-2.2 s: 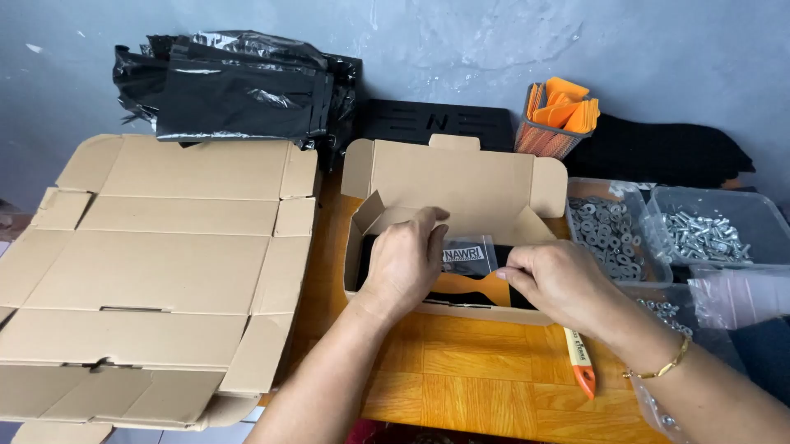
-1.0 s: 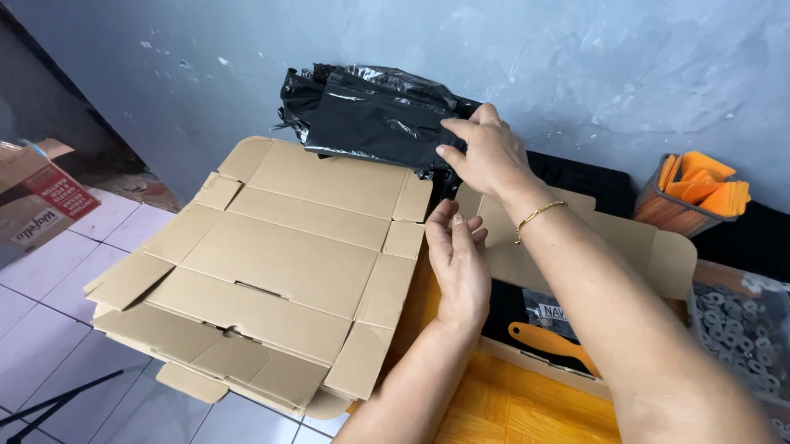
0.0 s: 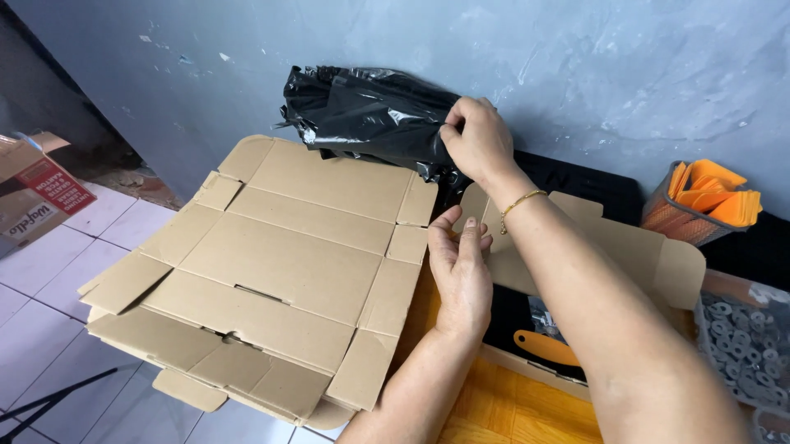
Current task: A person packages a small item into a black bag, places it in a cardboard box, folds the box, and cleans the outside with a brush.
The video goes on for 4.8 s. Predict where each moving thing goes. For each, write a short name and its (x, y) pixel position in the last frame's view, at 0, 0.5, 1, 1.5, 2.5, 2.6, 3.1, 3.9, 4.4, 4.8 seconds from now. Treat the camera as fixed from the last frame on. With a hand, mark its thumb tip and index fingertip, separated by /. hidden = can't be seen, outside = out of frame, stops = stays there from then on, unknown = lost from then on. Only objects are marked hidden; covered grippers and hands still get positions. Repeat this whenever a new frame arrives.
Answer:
black plastic mailer bag: (380, 121) (402, 125) (457, 169) (493, 189) (453, 209) (448, 207) (447, 204) (495, 206) (626, 198) (676, 267)
black plastic mailer bag: hidden hidden (397, 129) (411, 145) (412, 132) (406, 131) (380, 135) stops
left hand: (469, 221)/(457, 211) (445, 203)/(426, 197) (431, 193)/(421, 208) (437, 196)/(401, 208) (450, 214)/(375, 182) (450, 217)/(378, 184) (441, 223)/(385, 191) (424, 197)/(432, 196) (454, 204)/(417, 184) (549, 255)/(505, 211)
right hand: (444, 130)/(451, 126) (462, 127)/(464, 113) (538, 171)/(533, 153) (548, 211)/(544, 153) (460, 187)/(435, 178) (448, 177)/(428, 166) (450, 138)/(445, 143) (505, 198)/(503, 188) (701, 202)/(700, 179) outside

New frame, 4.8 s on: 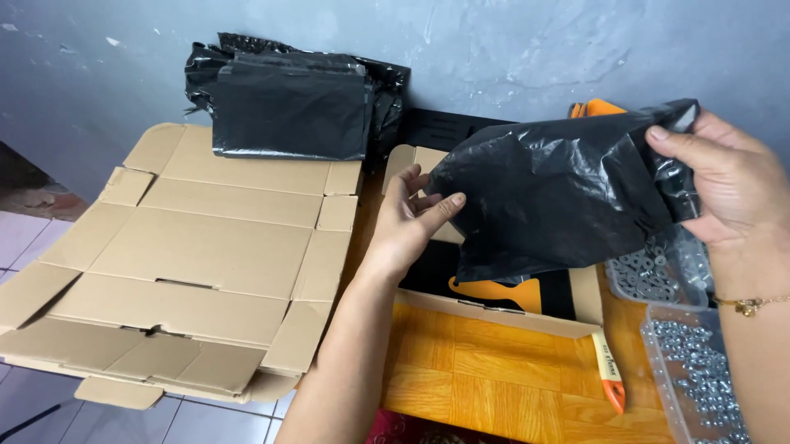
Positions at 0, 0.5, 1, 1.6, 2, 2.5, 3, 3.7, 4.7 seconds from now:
black plastic mailer bag: (562, 191) (585, 184) (611, 198) (617, 208) (597, 222) (536, 231) (527, 244) (530, 238) (495, 268)
left hand: (456, 198)/(419, 166) (495, 223)/(458, 196) (493, 217)/(453, 197) (501, 218)/(472, 198) (491, 213)/(485, 204) (426, 194)/(401, 164) (428, 202)/(427, 170) (416, 187)/(407, 197) (405, 220)/(414, 210)
right hand: (649, 135)/(647, 119) (682, 137)/(665, 127) (725, 152)/(716, 141) (723, 166)/(688, 158) (711, 164)/(681, 151) (641, 252)/(661, 210) (636, 250)/(638, 218) (670, 226)/(671, 213) (578, 272)/(574, 250)

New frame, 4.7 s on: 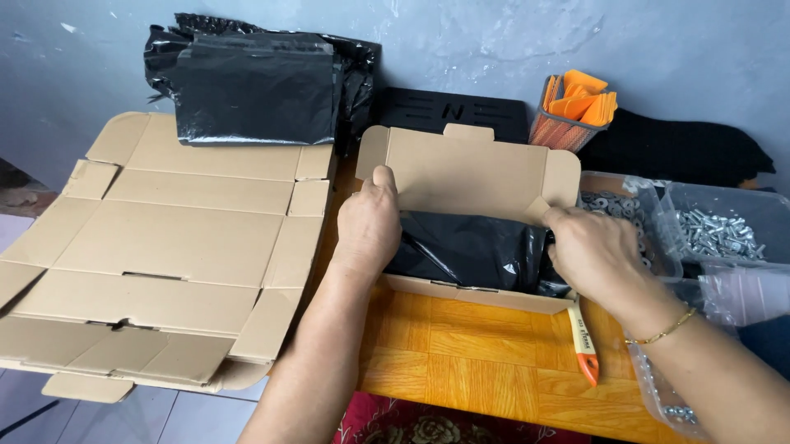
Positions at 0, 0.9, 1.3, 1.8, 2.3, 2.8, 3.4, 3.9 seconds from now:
black plastic mailer bag: (469, 250) (473, 253) (482, 253) (473, 254) (468, 254) (488, 260) (463, 245) (483, 251)
left hand: (377, 205)/(385, 194) (414, 216)/(412, 210) (470, 250)/(467, 222) (451, 259)/(448, 226) (406, 248)/(413, 235) (489, 253)/(488, 228) (485, 271)/(489, 256) (478, 269)/(482, 241)
right hand: (553, 251)/(549, 228) (549, 259)/(553, 250) (526, 256)/(511, 218) (522, 280)/(525, 259) (530, 283)/(524, 256) (529, 285)/(525, 256) (497, 261)/(487, 247) (530, 258)/(522, 246)

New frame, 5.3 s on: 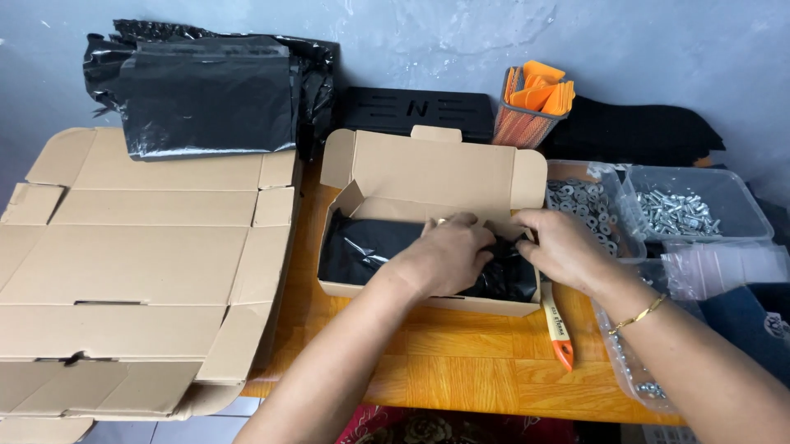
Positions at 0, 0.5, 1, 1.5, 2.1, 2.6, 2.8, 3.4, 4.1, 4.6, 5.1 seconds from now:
black plastic mailer bag: (401, 249) (383, 265) stops
small folded cardboard box: (432, 222) (434, 224) (435, 224) (422, 230) (426, 238) (427, 236) (425, 235) (421, 229) (424, 233) (423, 243) (420, 246)
left hand: (488, 256)/(492, 246) (389, 206)/(368, 186) (371, 199)/(366, 196) (388, 224)/(390, 226) (425, 221)/(435, 215) (506, 254)/(515, 241) (495, 253)/(509, 238) (488, 236)/(502, 231) (499, 229)/(504, 231) (498, 234)/(499, 239) (505, 272)/(510, 259)
right hand: (519, 243)/(510, 227) (516, 245)/(504, 227) (516, 242)/(505, 230) (505, 241)/(490, 242) (501, 241)/(495, 236) (530, 209)/(536, 192) (520, 204)/(533, 176) (518, 201)/(526, 199) (528, 240)/(530, 241) (530, 247)/(538, 253) (524, 261)/(531, 255)

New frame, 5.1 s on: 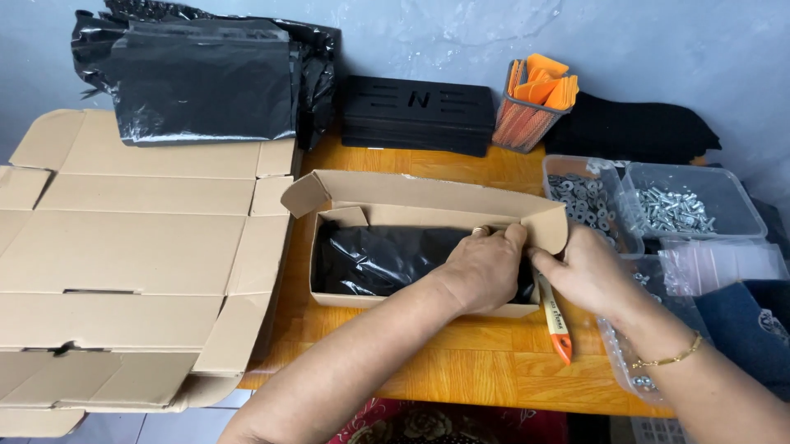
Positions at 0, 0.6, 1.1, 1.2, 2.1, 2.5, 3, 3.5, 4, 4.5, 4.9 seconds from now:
small folded cardboard box: (425, 241) (422, 250) (420, 254) (420, 256) (415, 251) (414, 250) (413, 249) (413, 247) (426, 247) (429, 242) (435, 239)
left hand: (509, 268)/(514, 255) (503, 268)/(493, 263) (508, 273)/(506, 282) (486, 246)/(482, 255) (454, 231)/(460, 234) (452, 235)/(457, 242) (449, 247)/(448, 265) (449, 253)/(450, 270) (318, 185)/(329, 177) (378, 213)/(317, 169) (313, 226)/(319, 201)
right hand: (528, 257)/(535, 252) (527, 258)/(546, 281) (523, 271)/(544, 287) (521, 269)/(542, 288) (516, 284)/(541, 301) (528, 284)/(541, 287) (530, 294)/(525, 277) (498, 323)/(499, 260) (523, 295)/(513, 243) (547, 257)/(537, 224) (549, 254)/(545, 218)

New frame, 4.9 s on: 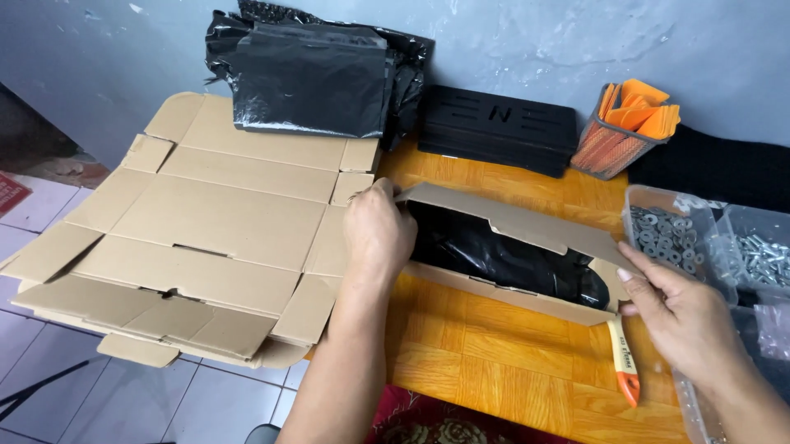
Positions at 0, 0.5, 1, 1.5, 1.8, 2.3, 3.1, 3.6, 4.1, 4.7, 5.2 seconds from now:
small folded cardboard box: (506, 250) (519, 245) (518, 246) (517, 248) (516, 249) (515, 247) (507, 242) (525, 248) (527, 251) (534, 262) (538, 265)
left hand: (390, 220)/(398, 197) (422, 185)/(412, 183) (422, 206)/(412, 182) (413, 211)/(425, 180) (407, 218)/(421, 184) (406, 210)/(411, 190) (403, 212)/(407, 188) (422, 209)/(424, 188) (414, 219)/(418, 205) (420, 219)/(427, 211) (430, 200)/(439, 199)
right hand: (627, 284)/(627, 247) (626, 289)/(632, 248) (616, 296)/(623, 251) (609, 301)/(619, 251) (609, 298)/(620, 249) (612, 297)/(620, 245) (540, 221)/(565, 180) (441, 196)/(420, 180) (457, 181)/(432, 193) (445, 207)/(436, 205) (442, 269)/(449, 257)

